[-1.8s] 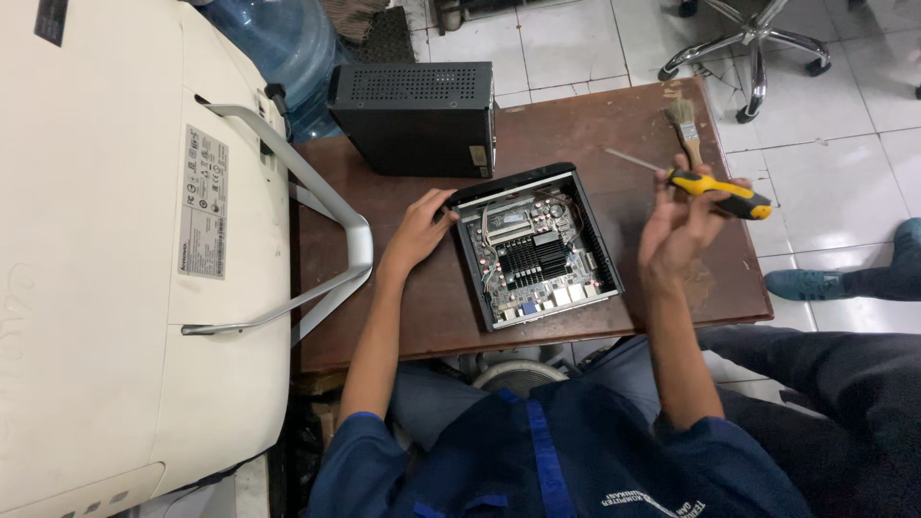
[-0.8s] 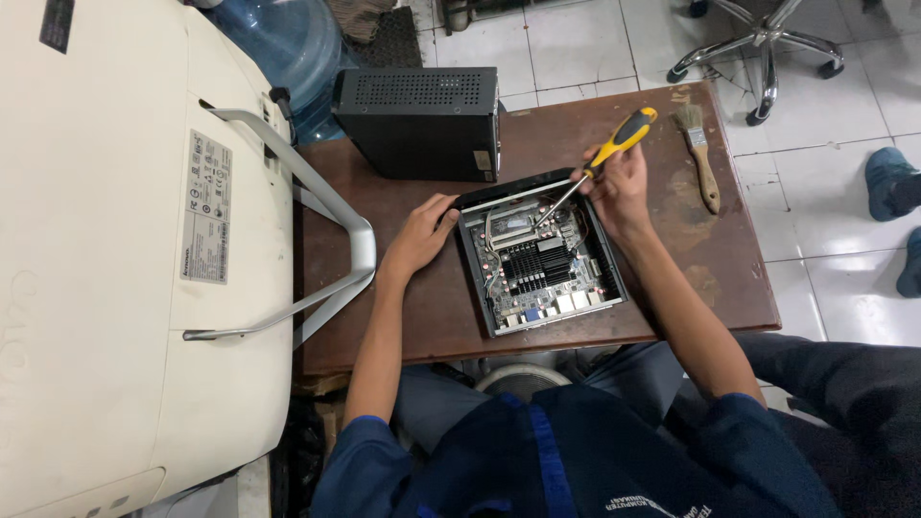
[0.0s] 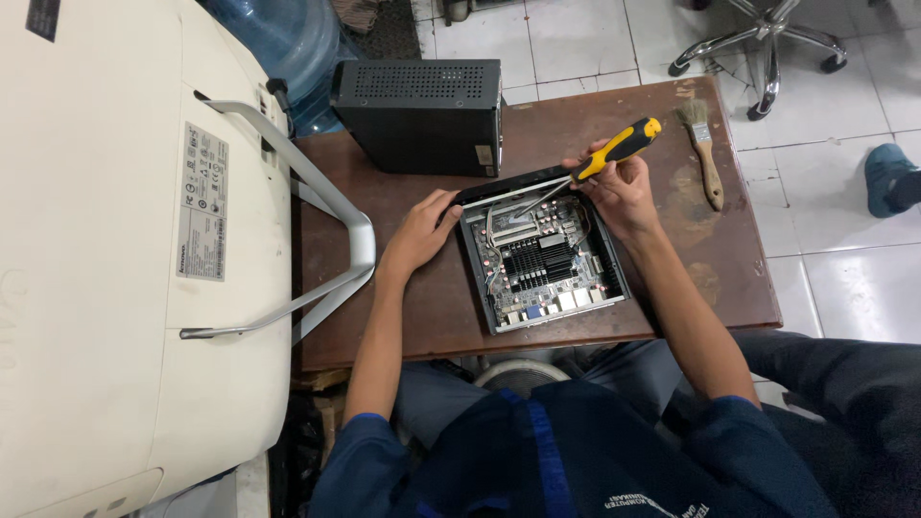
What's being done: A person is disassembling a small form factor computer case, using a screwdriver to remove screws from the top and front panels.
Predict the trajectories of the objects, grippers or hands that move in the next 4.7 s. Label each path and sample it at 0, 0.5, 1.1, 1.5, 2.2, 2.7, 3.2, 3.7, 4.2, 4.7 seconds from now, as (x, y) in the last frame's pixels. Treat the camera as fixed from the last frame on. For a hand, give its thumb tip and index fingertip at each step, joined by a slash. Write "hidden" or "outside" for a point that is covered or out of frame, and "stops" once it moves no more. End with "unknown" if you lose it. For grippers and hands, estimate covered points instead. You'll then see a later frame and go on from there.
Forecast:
yellow and black screwdriver: (593, 165) (594, 169) (583, 175) (557, 161) (556, 165) (553, 162) (630, 147) (661, 227) (621, 240) (618, 240)
left hand: (462, 204)/(467, 195) (461, 204)/(464, 196) (459, 206)/(462, 194) (458, 206)/(462, 195) (460, 202)/(472, 184) (457, 198)/(479, 180) (452, 190)/(469, 176) (458, 195)/(467, 182) (458, 195)/(464, 180) (453, 190)/(463, 173)
right hand: (607, 158)/(593, 145) (609, 159)/(597, 148) (592, 174)/(589, 146) (563, 162)/(563, 122) (564, 160)/(564, 131) (564, 158)/(564, 132) (657, 148)/(660, 110) (628, 231)/(653, 195) (597, 254)/(595, 218) (601, 256)/(593, 216)

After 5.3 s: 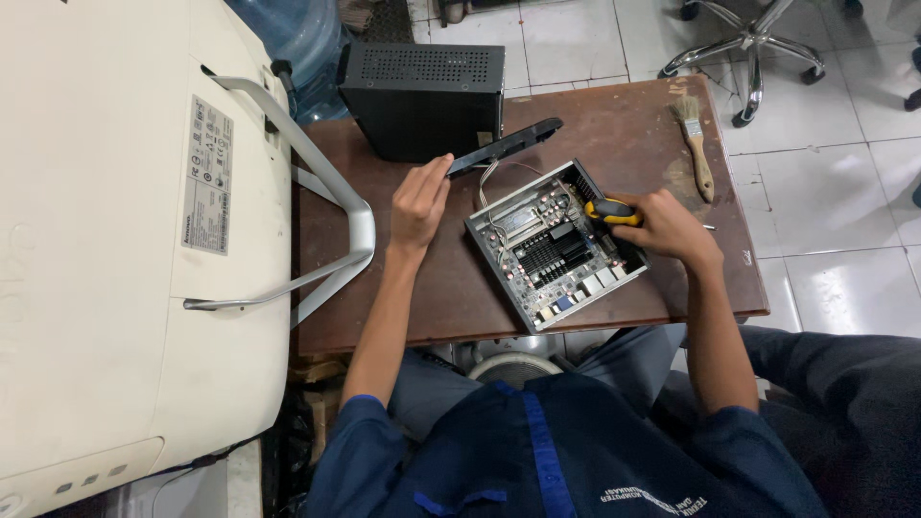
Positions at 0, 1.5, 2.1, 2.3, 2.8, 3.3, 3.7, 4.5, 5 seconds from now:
yellow and black screwdriver: (630, 216) (633, 216) (635, 216) (642, 220) (650, 235) (661, 219) (666, 176) (677, 148) (738, 210)
open computer case with motherboard: (555, 246) (560, 246) (560, 247) (565, 246) (574, 262) (582, 241) (590, 194) (595, 147) (587, 147)
black front panel with wires: (502, 148) (527, 107) (530, 72) (544, 76) (561, 95) (493, 78) (469, 228) (528, 260) (525, 257)
left hand: (446, 173)/(453, 155) (479, 157)/(491, 136) (492, 98)/(502, 89) (502, 102)/(516, 92) (527, 116)/(535, 113) (412, 139)/(408, 123) (417, 270)/(404, 255) (475, 274)/(480, 260) (470, 262)/(476, 252)
right hand: (615, 234)/(602, 200) (614, 231)/(611, 204) (617, 228)/(603, 199) (623, 230)/(608, 200) (632, 245)/(618, 216) (639, 235)/(645, 217) (643, 193)/(657, 186) (648, 150)/(663, 142) (747, 205)/(753, 188)

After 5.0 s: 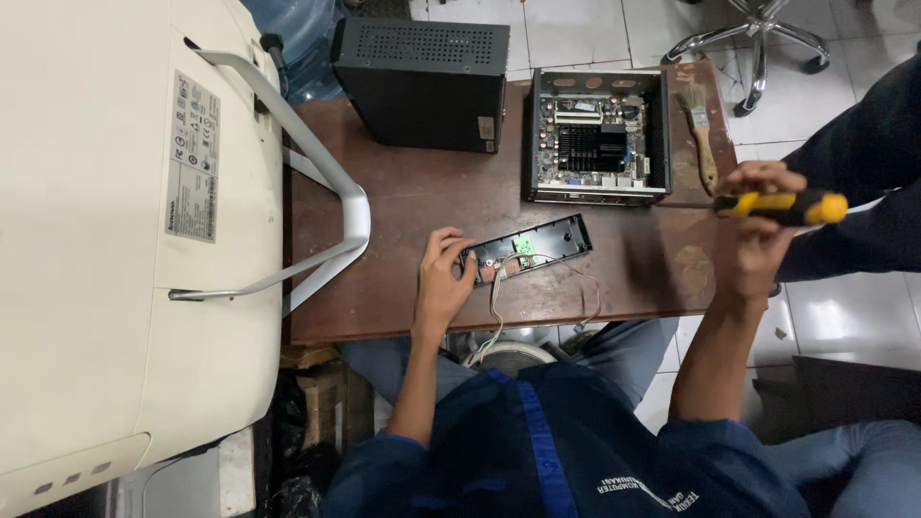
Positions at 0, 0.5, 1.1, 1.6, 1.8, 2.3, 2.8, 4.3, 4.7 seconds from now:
yellow and black screwdriver: (748, 206) (677, 231) (544, 252) (535, 253) (530, 254) (532, 252) (532, 249) (532, 253) (522, 256)
left hand: (469, 253)/(475, 243) (487, 265)/(489, 238) (504, 291)/(498, 251) (504, 289)/(498, 255) (505, 289)/(497, 256) (507, 288)/(497, 257) (506, 286)/(497, 257) (506, 286)/(499, 266) (507, 286)/(501, 266)
right hand: (758, 201)/(765, 184) (687, 242)/(686, 218) (538, 259)/(543, 240) (530, 257)/(534, 247) (529, 257)/(529, 245) (530, 254)/(532, 245) (531, 252)/(534, 244) (532, 255)/(533, 247) (524, 267)/(524, 240)

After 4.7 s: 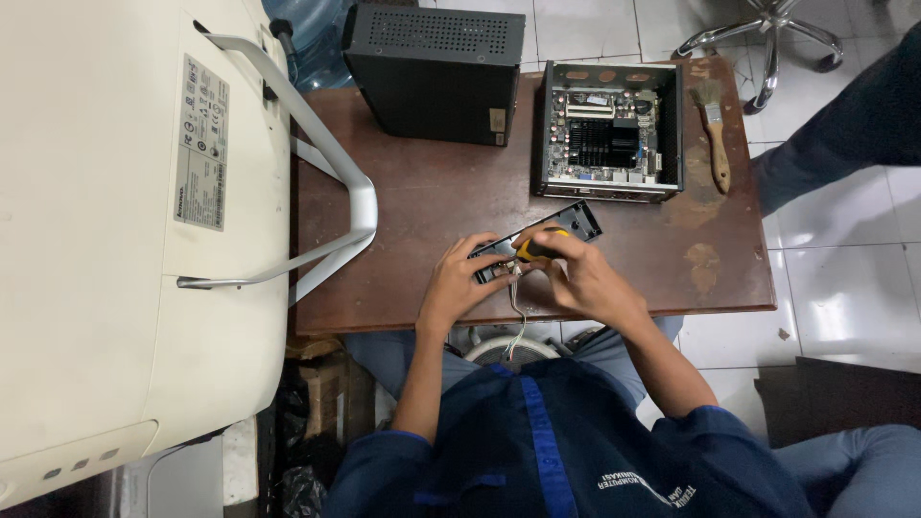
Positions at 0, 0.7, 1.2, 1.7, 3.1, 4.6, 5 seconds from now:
yellow and black screwdriver: (532, 250) (515, 246) (514, 247) (514, 245) (519, 241) (509, 244) (507, 246)
right hand: (534, 262)/(536, 234) (517, 251)/(505, 224) (509, 250)/(500, 226) (505, 255)/(501, 229) (511, 262)/(504, 227) (512, 250)/(494, 226) (494, 254)/(490, 226)

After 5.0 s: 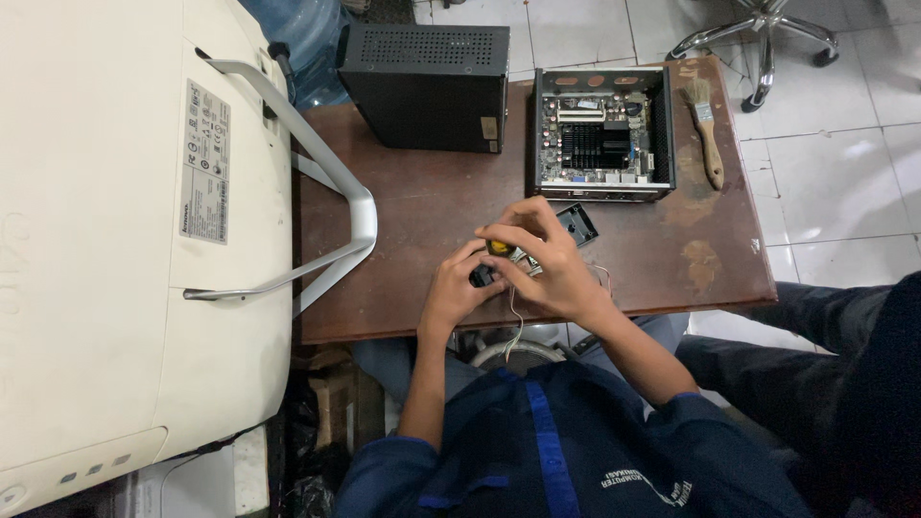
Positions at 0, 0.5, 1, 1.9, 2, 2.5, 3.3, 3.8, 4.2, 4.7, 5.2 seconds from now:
right hand: (487, 258)/(481, 230) (485, 258)/(485, 235) (493, 257)/(492, 233) (497, 254)/(485, 230) (491, 258)/(489, 222) (495, 261)/(490, 228) (492, 246)/(491, 224) (498, 243)/(488, 227) (495, 252)/(491, 225) (496, 255)/(486, 230) (489, 263)/(483, 231)

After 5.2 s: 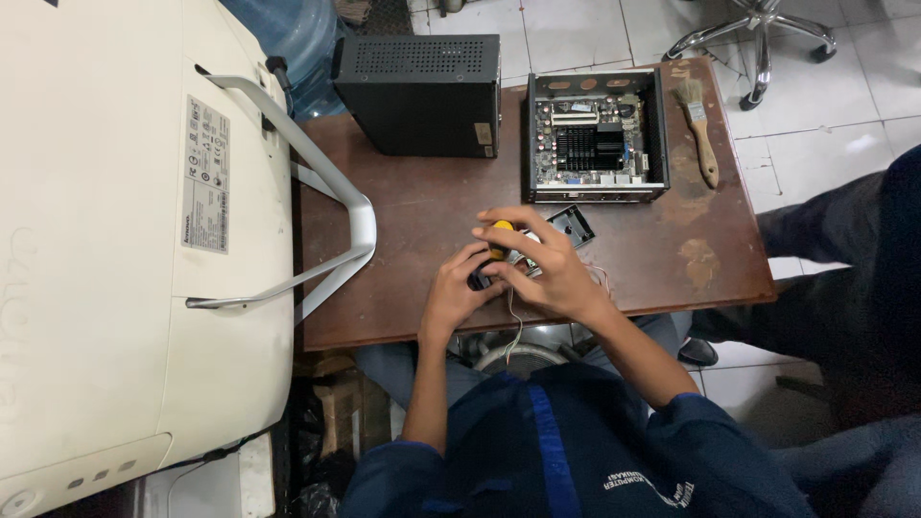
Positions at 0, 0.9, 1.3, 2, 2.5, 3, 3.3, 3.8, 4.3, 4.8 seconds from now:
yellow and black screwdriver: (499, 243) (504, 241) (512, 238) (525, 238) (615, 220) (704, 215) (705, 217) (679, 237) (693, 260) (694, 258)
right hand: (484, 266)/(476, 234) (504, 245)/(484, 224) (509, 240)/(507, 212) (539, 230)/(534, 203) (661, 216)/(683, 183) (770, 214)/(797, 198) (767, 219)/(789, 201) (718, 253)/(719, 247) (731, 284)/(748, 281) (736, 284)/(754, 277)

